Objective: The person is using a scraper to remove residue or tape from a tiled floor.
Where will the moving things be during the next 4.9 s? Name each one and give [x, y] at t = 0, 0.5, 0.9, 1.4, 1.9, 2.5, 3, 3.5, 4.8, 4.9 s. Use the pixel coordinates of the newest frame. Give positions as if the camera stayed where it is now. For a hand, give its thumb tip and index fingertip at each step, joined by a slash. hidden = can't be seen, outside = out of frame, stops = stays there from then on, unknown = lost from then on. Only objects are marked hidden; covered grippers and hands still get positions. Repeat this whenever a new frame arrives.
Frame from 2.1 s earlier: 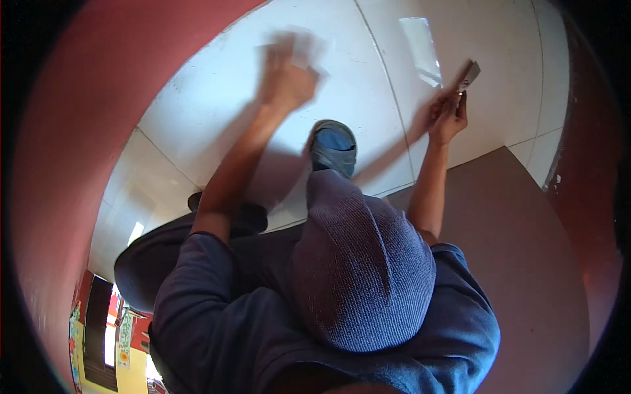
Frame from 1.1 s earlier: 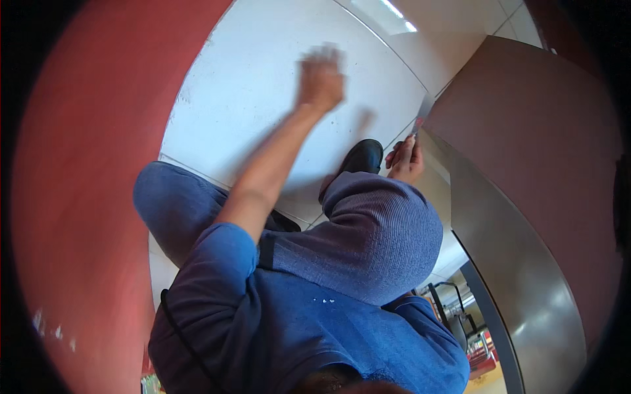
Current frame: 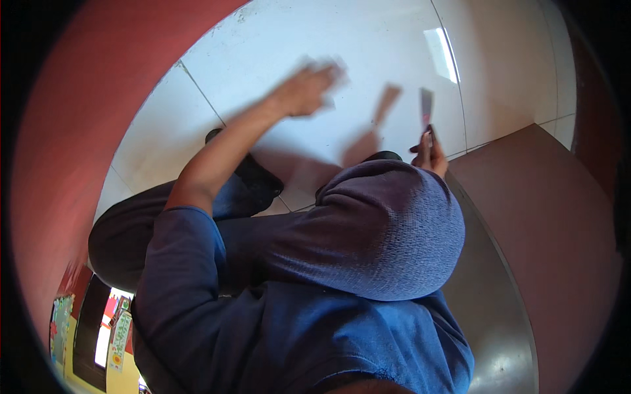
metal putty knife scraper: [426, 121] [373, 122] [367, 115] [350, 73] [355, 120] [385, 94] [378, 145] [427, 140] [399, 154] [402, 137]
left hand: [327, 102]/[340, 78] [341, 106]/[371, 133] [365, 106]/[377, 118] [360, 94]/[363, 103] [366, 116]/[372, 130] [391, 95]/[393, 108] [385, 140]/[389, 150] [426, 144]/[424, 149] [404, 143]/[404, 153] [404, 138]/[406, 149]
right hand: [424, 137]/[424, 131] [379, 132]/[377, 125] [372, 136]/[372, 133] [347, 101]/[353, 100] [355, 142]/[356, 136] [376, 127]/[380, 119] [377, 161]/[386, 146] [420, 162]/[421, 158] [394, 179]/[404, 169] [392, 168]/[393, 164]

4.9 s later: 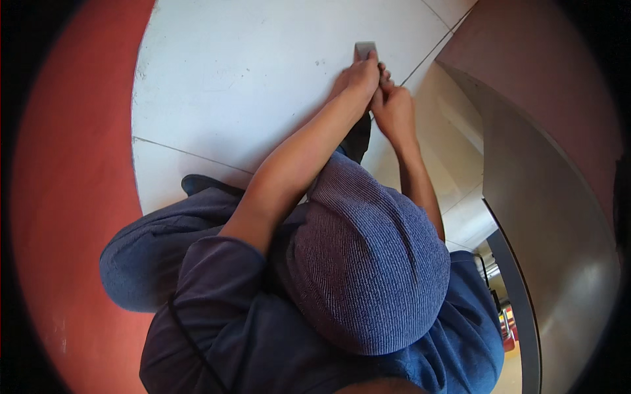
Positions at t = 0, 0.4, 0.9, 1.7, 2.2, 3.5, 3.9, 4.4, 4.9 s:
metal putty knife scraper: [369, 54] [346, 88] [324, 61] [229, 75] [228, 108] [254, 87] [265, 84] [226, 70] [261, 109]
left hand: [372, 53]/[383, 64] [352, 80]/[351, 82] [333, 57]/[332, 57] [237, 77]/[255, 79] [217, 96]/[227, 95] [262, 73]/[267, 73] [270, 75]/[279, 76] [238, 63]/[255, 63] [263, 99]/[281, 106]
right hand: [376, 92]/[377, 87] [355, 114]/[356, 110] [332, 92]/[337, 92] [266, 90]/[262, 74] [240, 109]/[236, 95] [262, 99]/[269, 93] [279, 102]/[283, 96] [248, 87]/[246, 76] [282, 115]/[269, 99]

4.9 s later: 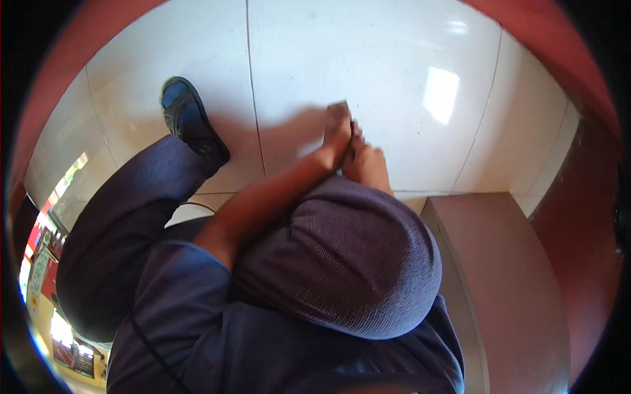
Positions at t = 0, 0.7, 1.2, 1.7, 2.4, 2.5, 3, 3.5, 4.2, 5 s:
metal putty knife scraper: [341, 112] [317, 99] [267, 55] [281, 66] [284, 69] [277, 60] [293, 39] [333, 41] [348, 69] [473, 136]
left hand: [350, 108]/[356, 129] [328, 97]/[332, 108] [277, 55]/[281, 64] [288, 64]/[297, 78] [294, 60]/[299, 71] [285, 55]/[289, 67] [304, 39]/[310, 51] [338, 34]/[343, 45] [340, 64]/[352, 77] [300, 135]/[327, 129]
right hand: [352, 135]/[355, 115] [329, 129]/[327, 116] [279, 87]/[282, 78] [288, 95]/[293, 88] [293, 103]/[299, 104] [285, 91]/[293, 92] [298, 66]/[303, 66] [337, 69]/[340, 72] [358, 89]/[354, 84] [468, 134]/[465, 128]

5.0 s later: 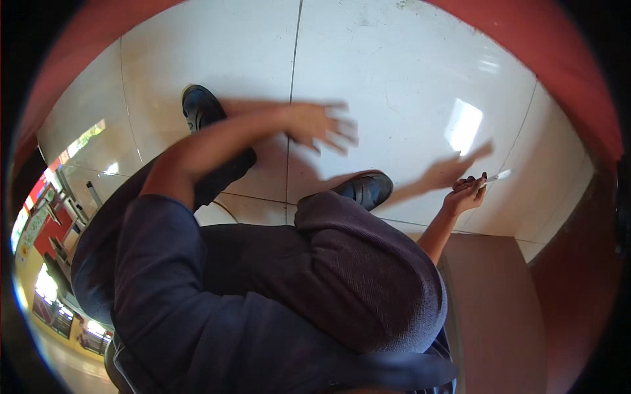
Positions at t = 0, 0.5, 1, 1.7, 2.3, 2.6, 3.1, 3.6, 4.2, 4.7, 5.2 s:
metal putty knife scraper: [488, 180] [480, 170] [480, 172] [484, 174] [395, 109] [375, 141] [347, 150] [296, 169] [275, 146] [298, 155] [258, 108]
left hand: [318, 154]/[346, 154] [267, 130]/[291, 130] [184, 48]/[161, 62] [290, 107]/[315, 94] [120, 68]/[118, 63] [124, 69]/[115, 70] [176, 43]/[166, 24] [201, 28]/[187, 12] [171, 44]/[170, 31] [178, 52]/[172, 33] [178, 50]/[172, 32]
right hand: [484, 178]/[481, 171] [477, 173]/[466, 173] [477, 172]/[467, 171] [475, 180]/[473, 173] [385, 122]/[384, 117] [375, 156]/[373, 158] [350, 179]/[354, 175] [258, 139]/[269, 132] [271, 128]/[285, 118] [292, 168]/[299, 147] [269, 128]/[261, 104]

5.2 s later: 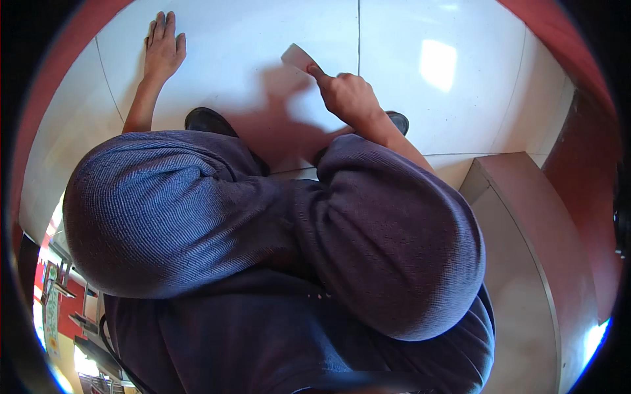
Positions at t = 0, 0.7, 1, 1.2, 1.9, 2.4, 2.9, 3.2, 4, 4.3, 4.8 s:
metal putty knife scraper: [311, 68] [331, 75] [330, 64] [350, 116] [336, 103] [300, 56] [335, 73] [322, 55] [316, 83] [294, 72] [351, 81]
left hand: [180, 29]/[170, 9] [173, 12]/[170, 3] [179, 49]/[179, 41] [214, 52]/[196, 52] [222, 44]/[220, 39] [224, 49]/[224, 41] [288, 130]/[289, 126] [280, 128]/[284, 122] [280, 138]/[285, 134] [277, 138]/[281, 132] [277, 112]/[290, 96]
right hand: [328, 87]/[313, 64] [339, 92]/[333, 75] [337, 87]/[332, 66] [355, 142]/[349, 111] [349, 119]/[339, 104] [315, 74]/[303, 57] [340, 89]/[330, 73] [331, 74]/[322, 61] [330, 99]/[315, 85] [315, 83]/[294, 70] [359, 97]/[355, 83]

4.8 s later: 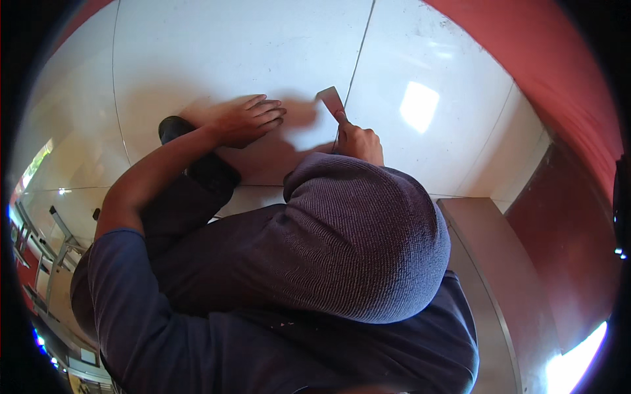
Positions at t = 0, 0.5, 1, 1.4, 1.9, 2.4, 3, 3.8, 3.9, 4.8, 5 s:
metal putty knife scraper: [338, 112] [351, 70] [353, 89] [356, 74] [359, 29] [348, 49] [359, 39] [356, 48] [354, 56] [354, 26] [348, 69]
left hand: [263, 128]/[277, 115] [290, 105]/[287, 97] [354, 83]/[368, 97] [355, 67]/[367, 82] [365, 34]/[370, 45] [353, 47]/[360, 60] [359, 34]/[364, 55] [361, 43]/[366, 56] [357, 49]/[363, 61] [354, 27]/[361, 42] [350, 64]/[360, 76]
right hand: [343, 129]/[341, 115] [353, 80]/[351, 82] [354, 105]/[355, 111] [356, 98]/[358, 96] [361, 53]/[362, 53] [354, 69]/[352, 68] [357, 69]/[365, 56] [362, 61]/[364, 54] [359, 71]/[361, 63] [355, 56]/[357, 52] [353, 93]/[357, 77]

